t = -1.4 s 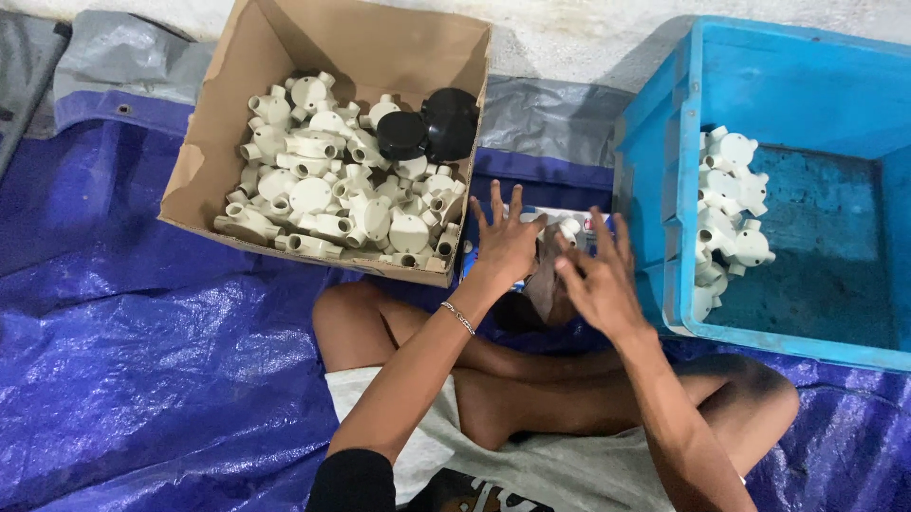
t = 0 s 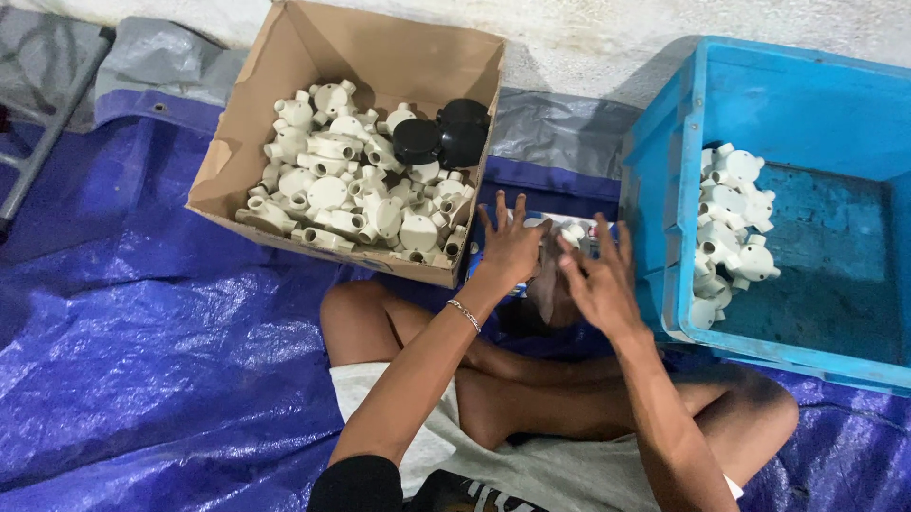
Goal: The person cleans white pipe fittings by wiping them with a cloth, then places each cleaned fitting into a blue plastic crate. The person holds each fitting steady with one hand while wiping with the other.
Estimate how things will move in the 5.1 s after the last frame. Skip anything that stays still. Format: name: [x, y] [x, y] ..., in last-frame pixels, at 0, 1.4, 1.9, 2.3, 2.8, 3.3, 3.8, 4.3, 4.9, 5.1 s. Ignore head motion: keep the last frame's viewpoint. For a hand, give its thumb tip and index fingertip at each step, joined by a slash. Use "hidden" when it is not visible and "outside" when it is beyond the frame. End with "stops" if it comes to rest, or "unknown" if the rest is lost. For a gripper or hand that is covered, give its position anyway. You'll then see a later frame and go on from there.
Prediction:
right hand: [561, 259]/[556, 242] [553, 274]/[552, 258] [543, 281]/[542, 261] [558, 268]/[553, 252] [548, 275]/[548, 260] [547, 269]/[547, 253] [561, 257]/[554, 241] [557, 271]/[553, 259] [537, 272]/[541, 258] [551, 259]/[550, 245]

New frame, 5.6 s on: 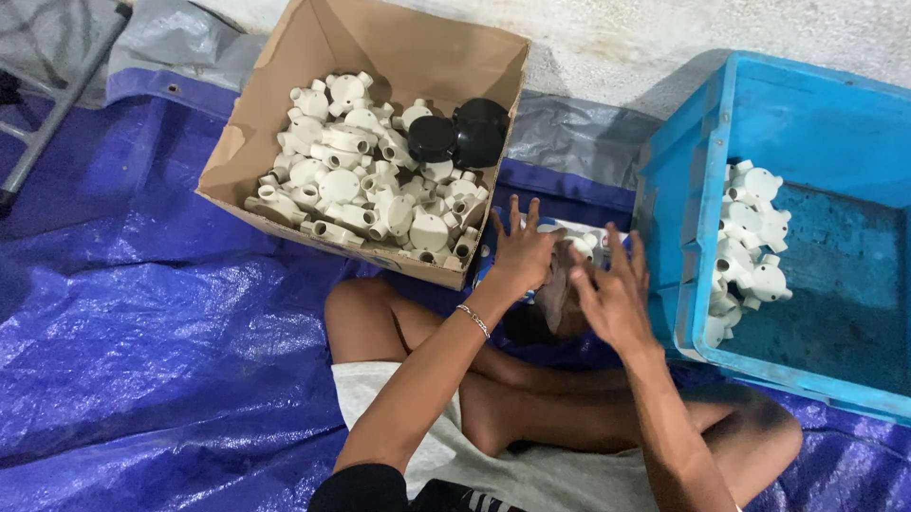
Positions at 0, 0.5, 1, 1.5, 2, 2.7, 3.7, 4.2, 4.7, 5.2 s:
right hand: [574, 273]/[571, 256] [561, 280]/[559, 268] [586, 263]/[578, 245] [563, 288]/[557, 270] [558, 284]/[559, 275] [557, 284]/[554, 268] [579, 254]/[567, 242] [574, 267]/[567, 250] [560, 276]/[556, 259] [572, 267]/[569, 248]

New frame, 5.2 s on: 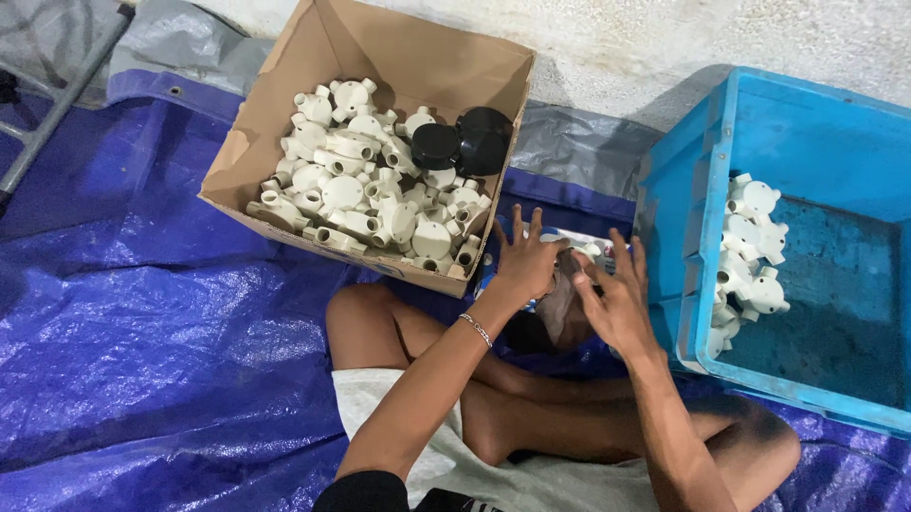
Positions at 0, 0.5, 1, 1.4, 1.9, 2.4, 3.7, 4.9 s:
white pipe fitting: [579, 255] [577, 258] [581, 254] [578, 260] [578, 260] [572, 261] [560, 249] [560, 244]
right hand: [578, 276]/[575, 258] [574, 283]/[570, 270] [566, 281]/[575, 259] [561, 289]/[563, 281] [556, 289]/[564, 262] [557, 296]/[561, 278] [561, 278]/[567, 273] [562, 274]/[588, 233]

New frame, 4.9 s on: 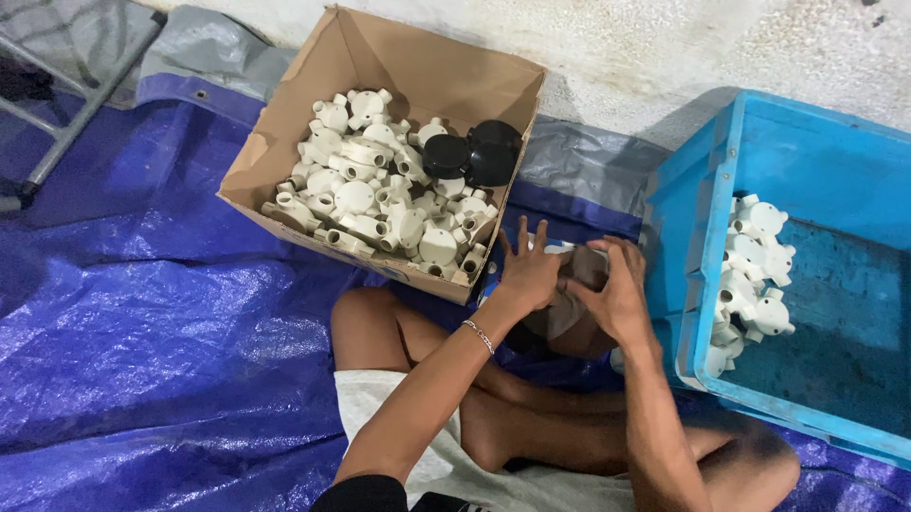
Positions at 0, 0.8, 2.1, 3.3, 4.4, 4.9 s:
left hand: [554, 278]/[558, 266] [553, 282]/[570, 258] [552, 278]/[568, 258] [556, 297]/[570, 259] [556, 293]/[575, 260] [552, 283]/[560, 266]
right hand: [564, 285]/[590, 246] [570, 282]/[609, 236] [575, 268]/[626, 221] [568, 271]/[606, 224] [564, 288]/[619, 223] [556, 293]/[600, 227]

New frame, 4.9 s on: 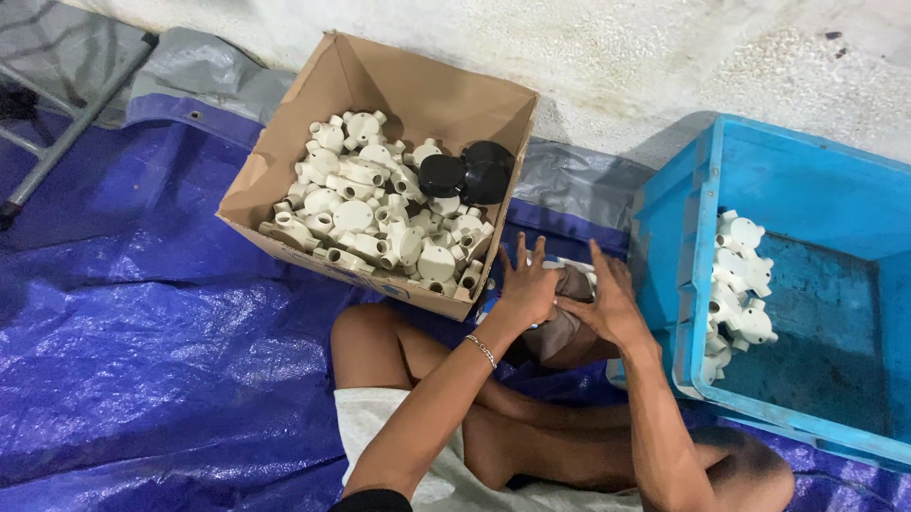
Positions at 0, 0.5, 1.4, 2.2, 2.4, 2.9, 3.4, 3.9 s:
right hand: [554, 309]/[594, 244] [560, 290]/[607, 239] [557, 297]/[598, 242] [560, 289]/[600, 240] [562, 292]/[601, 239] [556, 306]/[584, 252] [555, 294]/[588, 245] [567, 282]/[600, 241]

